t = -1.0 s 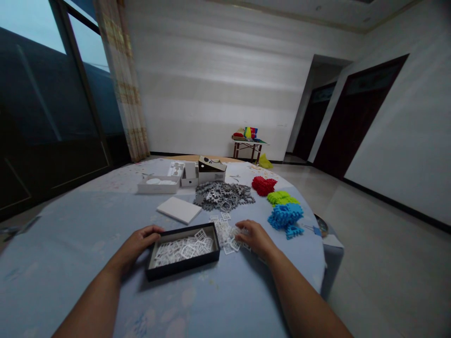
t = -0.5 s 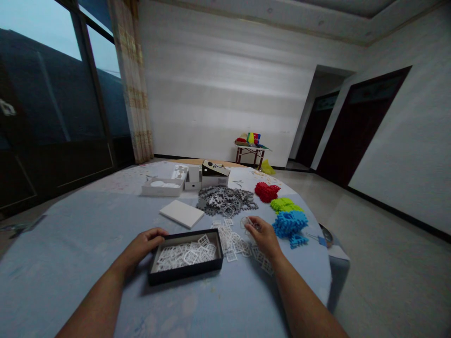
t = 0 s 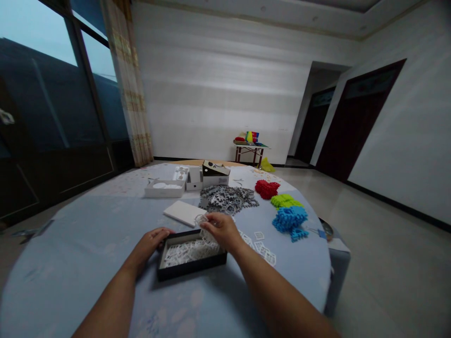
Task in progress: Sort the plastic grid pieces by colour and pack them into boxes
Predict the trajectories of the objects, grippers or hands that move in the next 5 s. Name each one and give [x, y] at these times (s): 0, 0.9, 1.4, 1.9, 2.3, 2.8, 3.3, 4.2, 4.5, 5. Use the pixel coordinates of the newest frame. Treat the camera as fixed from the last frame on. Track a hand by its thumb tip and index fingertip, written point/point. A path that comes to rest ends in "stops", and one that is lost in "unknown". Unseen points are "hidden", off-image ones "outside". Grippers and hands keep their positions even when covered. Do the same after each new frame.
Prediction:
left hand: [171, 231]/[174, 235] [168, 229]/[172, 234] [161, 230]/[166, 233] unknown
right hand: [201, 224]/[200, 221] [254, 253]/[254, 236] [243, 236]/[250, 225] [243, 236]/[251, 226] [241, 240]/[245, 226] [240, 242]/[237, 226] [241, 238]/[238, 231] [209, 217]/[204, 217] [226, 221]/[223, 219] [225, 234]/[223, 227]

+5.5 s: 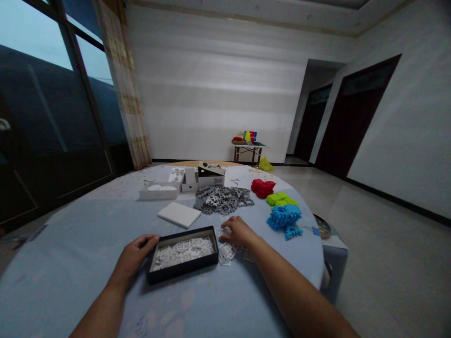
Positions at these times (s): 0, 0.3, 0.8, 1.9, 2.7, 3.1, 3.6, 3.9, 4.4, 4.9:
white plastic grid pieces: hidden hidden hidden hidden [225, 231] [226, 230] [220, 216] hidden hidden hidden
right hand: [220, 241]/[221, 228] [226, 234]/[223, 230] [232, 223]/[229, 225] [218, 224]/[216, 218] [221, 235]/[221, 226] [223, 238]/[222, 226] [211, 220]/[211, 216] [219, 230]/[218, 221] [223, 264]/[218, 245] [227, 262]/[223, 250]

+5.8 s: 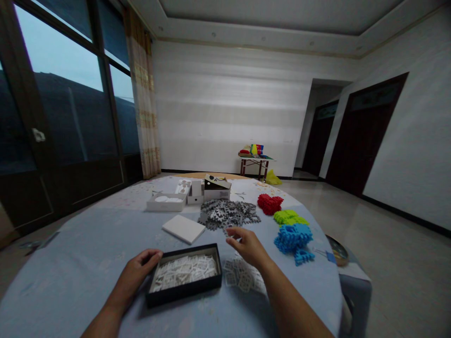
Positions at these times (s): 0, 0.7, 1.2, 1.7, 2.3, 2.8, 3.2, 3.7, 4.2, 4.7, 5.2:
white plastic grid pieces: hidden [231, 265] [231, 265] [230, 266] [235, 236] hidden hidden hidden hidden hidden hidden
white plastic grid pieces: hidden hidden hidden hidden hidden hidden hidden hidden [252, 258] [245, 256] [208, 245]
left hand: [164, 253]/[163, 255] [163, 254]/[163, 256] [164, 254]/[163, 257] [164, 255]/[163, 259] [156, 228]/[158, 231] [165, 235]/[166, 239] stops
right hand: [227, 240]/[225, 232] [232, 286]/[228, 254] [232, 278]/[225, 264] [230, 278]/[225, 263] [229, 233]/[232, 229] [222, 238]/[219, 228] [241, 309]/[239, 267] [230, 246]/[233, 232] [250, 272]/[249, 248] [243, 257]/[244, 251] [209, 234]/[211, 228]

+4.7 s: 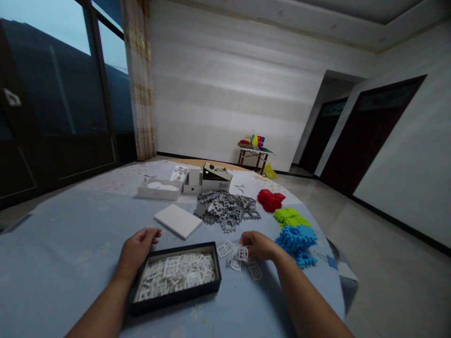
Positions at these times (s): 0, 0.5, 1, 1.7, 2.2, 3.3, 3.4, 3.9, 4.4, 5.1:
white plastic grid pieces: [242, 253] [205, 243] [196, 251] hidden hidden hidden hidden hidden hidden hidden
white plastic grid piece: hidden hidden hidden hidden hidden [210, 241] [208, 242] [196, 250] hidden hidden
right hand: [241, 257]/[242, 250] [209, 235]/[211, 226] [252, 279]/[244, 248] [242, 254]/[245, 248] [223, 244]/[226, 234] [197, 244]/[196, 236] [198, 248]/[196, 241] [202, 241]/[201, 243] [204, 235]/[202, 228] [234, 277]/[231, 263]

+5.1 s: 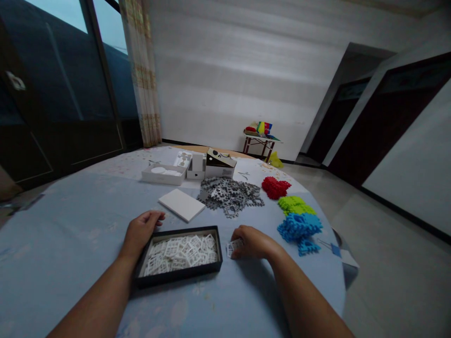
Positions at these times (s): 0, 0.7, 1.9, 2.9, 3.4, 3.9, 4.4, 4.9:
white plastic grid pieces: [234, 248] [179, 231] hidden hidden hidden hidden hidden hidden
right hand: [235, 259]/[232, 246] [174, 241]/[176, 236] [184, 258]/[180, 259] [205, 250]/[204, 248] [180, 267]/[183, 266] [170, 258]/[160, 256] [220, 218]/[217, 216] [221, 217]/[217, 216]

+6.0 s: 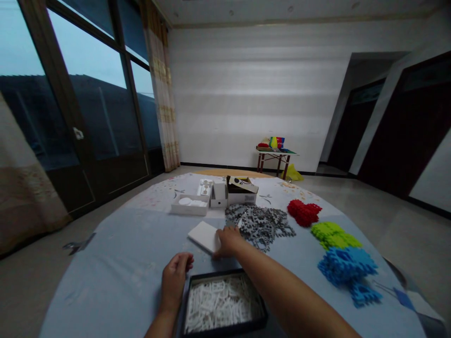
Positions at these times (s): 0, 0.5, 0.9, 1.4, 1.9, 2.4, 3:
flat white box lid: [208, 238] [227, 275] [225, 294] [224, 299] stops
left hand: [188, 253]/[191, 258] [192, 253]/[195, 258] [192, 252]/[195, 258] [214, 276]/[216, 267] [214, 282]/[216, 270] [207, 300]/[213, 263] [206, 308]/[214, 264]
right hand: [213, 261]/[218, 234] [262, 308]/[241, 255] [263, 335]/[235, 279] outside/[233, 282] outside/[233, 282] [250, 332]/[231, 281] [255, 332]/[233, 274]

